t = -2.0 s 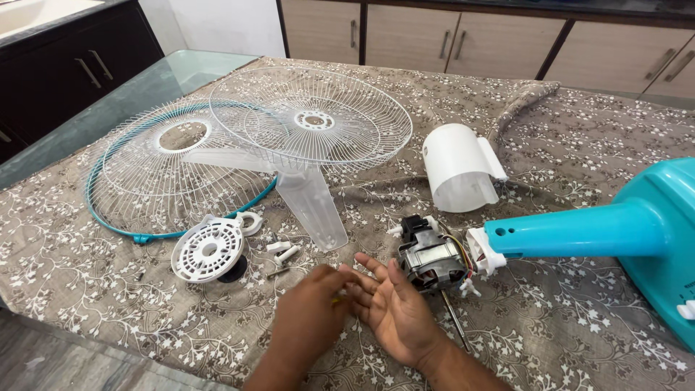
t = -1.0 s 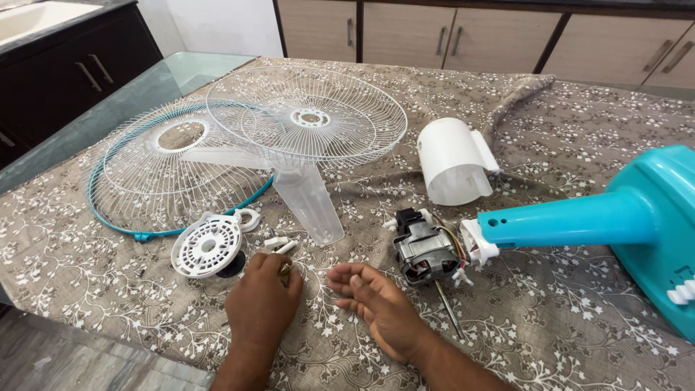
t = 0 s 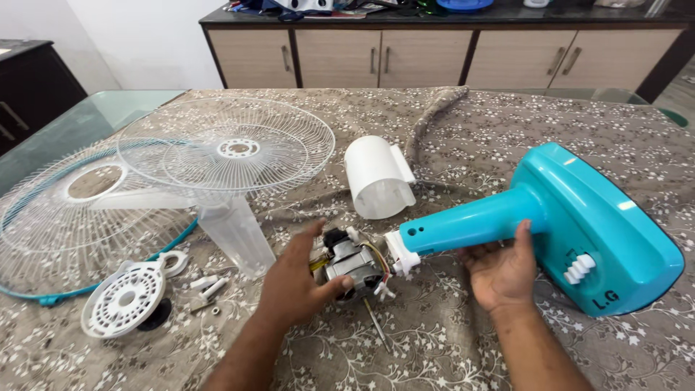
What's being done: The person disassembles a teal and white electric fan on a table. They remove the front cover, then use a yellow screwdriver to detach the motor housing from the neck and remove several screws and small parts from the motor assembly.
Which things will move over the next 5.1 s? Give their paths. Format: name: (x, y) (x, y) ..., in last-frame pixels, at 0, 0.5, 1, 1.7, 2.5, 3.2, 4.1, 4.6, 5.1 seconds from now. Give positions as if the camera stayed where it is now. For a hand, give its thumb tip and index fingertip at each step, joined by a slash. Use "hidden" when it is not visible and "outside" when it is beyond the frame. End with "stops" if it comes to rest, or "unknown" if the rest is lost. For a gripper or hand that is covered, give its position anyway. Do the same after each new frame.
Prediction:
fan motor assembly: (350, 267) (353, 263) (346, 263) (334, 254) (338, 253) (327, 238) stops
teal fan base with neck: (545, 219) (553, 216) (572, 221) (616, 233) stops
yellow screwdriver: (318, 264) (319, 264) (318, 252) (305, 252) (299, 250) stops
gray motor cord: hidden hidden (431, 250) (442, 253) (427, 259) (415, 259) (420, 277) (433, 272) (452, 222)
left hand: (350, 278)/(318, 223) (363, 302)/(329, 224) (347, 295)/(319, 233) (338, 282)/(309, 230) (353, 291)/(316, 233) (337, 265)/(297, 218) (335, 260)/(295, 228) stops
right hand: (529, 223)/(492, 217) (459, 232)/(443, 233) (480, 227)/(467, 227) (508, 234)/(518, 229) (438, 262)/(431, 251) (417, 275)/(410, 253) (422, 264)/(433, 263) (421, 277)/(431, 280) (441, 237)/(448, 229)

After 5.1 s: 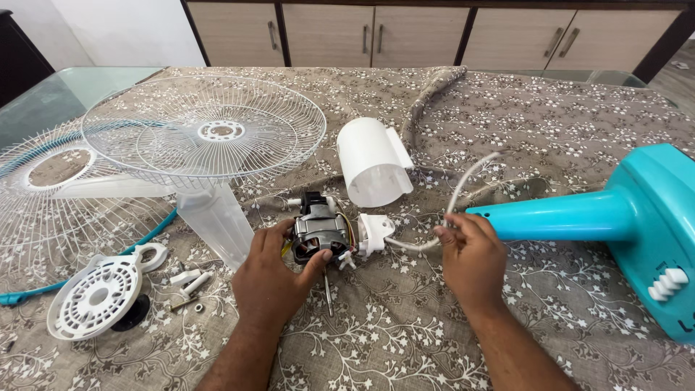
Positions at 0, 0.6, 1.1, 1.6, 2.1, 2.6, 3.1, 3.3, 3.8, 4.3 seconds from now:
fan motor assembly: (319, 234) (319, 227) (319, 227) (319, 227) (321, 228) (327, 235) (351, 224) (366, 229) (365, 251) (352, 253)
yellow screwdriver: (287, 248) (299, 269) (372, 271) (408, 231) (415, 235) (405, 242) (418, 233) (426, 230) (419, 236) (413, 238)
gray motor cord: (450, 212) (443, 214) (443, 214) (443, 214) (443, 214) (447, 215) (449, 208) (448, 197) (455, 198) (455, 202)
left hand: (329, 254)/(287, 225) (285, 234)/(296, 224) (372, 290)/(362, 288) (359, 266)/(343, 242) (327, 226)/(291, 252) (342, 256)/(301, 241) (354, 264)/(323, 212) (352, 255)/(349, 213) (330, 259)/(352, 246) (310, 249)/(322, 217)
right hand: (439, 228)/(446, 219) (386, 285)/(387, 276) (396, 274)/(377, 286) (408, 242)/(401, 246) (410, 245)/(407, 254) (400, 251)/(393, 253) (413, 244)/(405, 248) (423, 238)/(412, 243) (413, 242)/(404, 252) (409, 248)/(406, 258)

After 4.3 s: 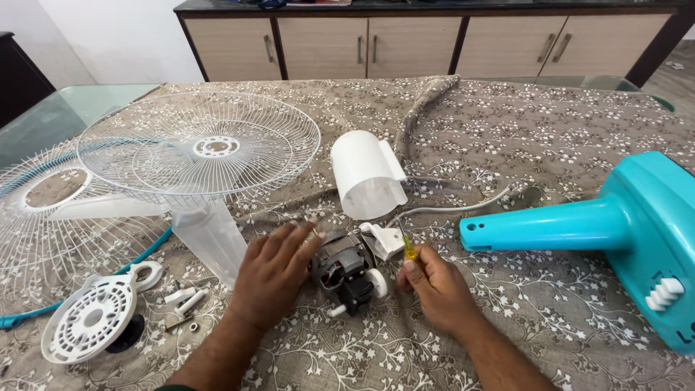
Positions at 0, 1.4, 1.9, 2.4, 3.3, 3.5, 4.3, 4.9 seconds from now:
fan motor assembly: (347, 272) (331, 274) stops
yellow screwdriver: (410, 251) (396, 284) (384, 275) (391, 274) (389, 270) (383, 273) (386, 269) (380, 268)
left hand: (306, 265)/(317, 233) (364, 324)/(296, 229) (366, 329)/(303, 231) (369, 326)/(304, 231) (366, 328)/(303, 232) (366, 329)/(302, 231) (367, 325)/(314, 229) (367, 331)/(314, 230)
right hand: (407, 261)/(404, 271) (401, 278)/(389, 282) (392, 288)/(392, 286) (393, 288)/(397, 283) (393, 282)/(393, 271) (392, 283)/(386, 265) (394, 280)/(394, 272) (392, 274)/(387, 273)

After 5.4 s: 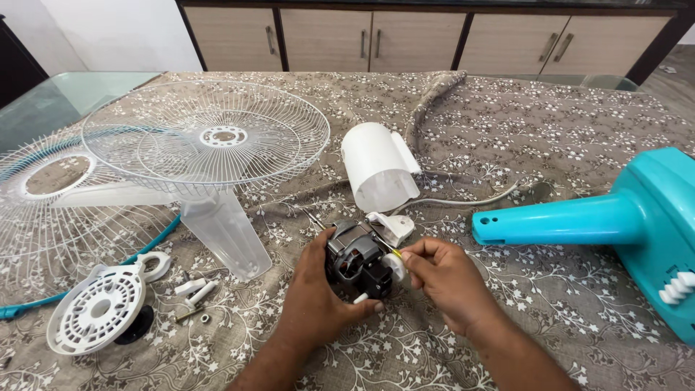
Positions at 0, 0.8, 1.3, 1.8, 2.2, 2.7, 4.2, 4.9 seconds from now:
fan motor assembly: (357, 257) (357, 259) (355, 260) (358, 261) (358, 260) (359, 261) (365, 260) (329, 247)
yellow screwdriver: (397, 253) (396, 252) (393, 253) (399, 253) (399, 251) (409, 255) (438, 259) (436, 258)
gray motor cord: (459, 203) (459, 203) (459, 203) (459, 203) (459, 203) (459, 203) (411, 198) (366, 195)
left hand: (379, 310)/(329, 226) (380, 313)/(330, 227) (379, 312)/(329, 228) (379, 312)/(330, 225) (377, 313)/(331, 225) (386, 322)/(323, 222) (374, 302)/(349, 225) (341, 281)/(302, 224)
right hand: (404, 256)/(400, 260) (406, 262)/(402, 256) (403, 265)/(401, 258) (406, 252)/(405, 258) (405, 260)/(407, 261) (413, 260)/(417, 259) (414, 269)/(432, 276) (412, 266)/(433, 277)

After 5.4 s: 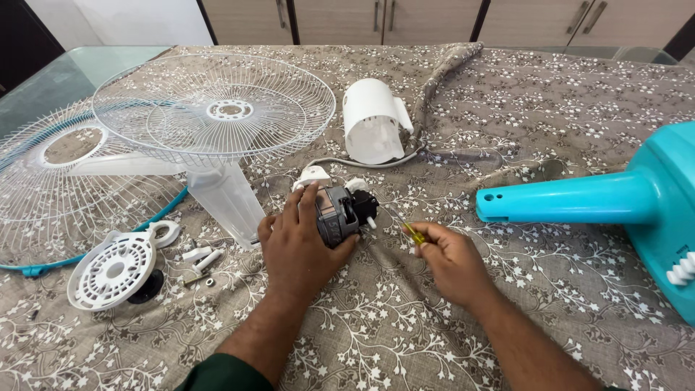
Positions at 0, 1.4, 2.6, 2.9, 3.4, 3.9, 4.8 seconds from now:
yellow screwdriver: (416, 235) (403, 247) (392, 244) (392, 250) (391, 251) (410, 228) (406, 226)
left hand: (354, 241)/(311, 183) (351, 236)/(317, 186) (356, 237)/(322, 187) (403, 280)/(389, 261) (402, 274)/(388, 251) (352, 243)/(310, 191) (349, 243)/(310, 192)
right hand: (423, 246)/(408, 232) (400, 228)/(388, 228) (375, 236)/(385, 238) (377, 230)/(383, 236) (395, 240)/(379, 235) (406, 222)/(403, 219) (396, 226)/(407, 211)

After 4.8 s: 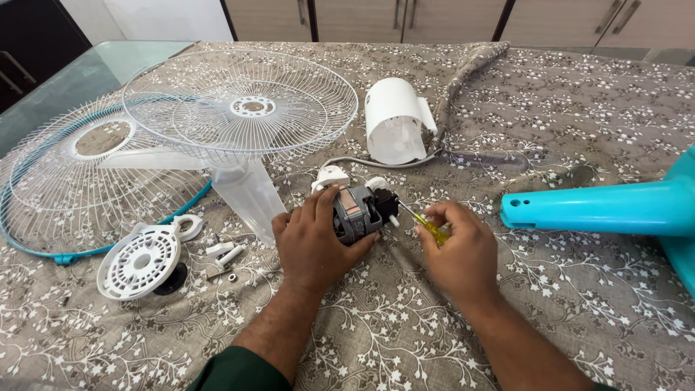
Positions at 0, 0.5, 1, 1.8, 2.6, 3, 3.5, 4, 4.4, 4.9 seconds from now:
yellow screwdriver: (429, 227) (428, 232) (437, 212) (420, 217) (431, 232) (417, 250) (396, 273) (396, 274) (408, 264) (426, 248)
left hand: (370, 243)/(333, 190) (372, 242)/(333, 190) (370, 243)/(332, 191) (368, 244)/(333, 188) (391, 237)/(376, 215) (386, 255)/(388, 253) (324, 257)/(317, 261) (235, 270)/(226, 267) (240, 264)/(230, 252) (383, 241)/(370, 201)
right hand: (419, 227)/(430, 213) (415, 225)/(431, 210) (430, 214)/(433, 212) (399, 209)/(407, 205) (411, 232)/(408, 234) (400, 252)/(397, 256) (379, 282)/(387, 268) (375, 282)/(384, 273) (385, 265)/(389, 255) (407, 248)/(414, 200)

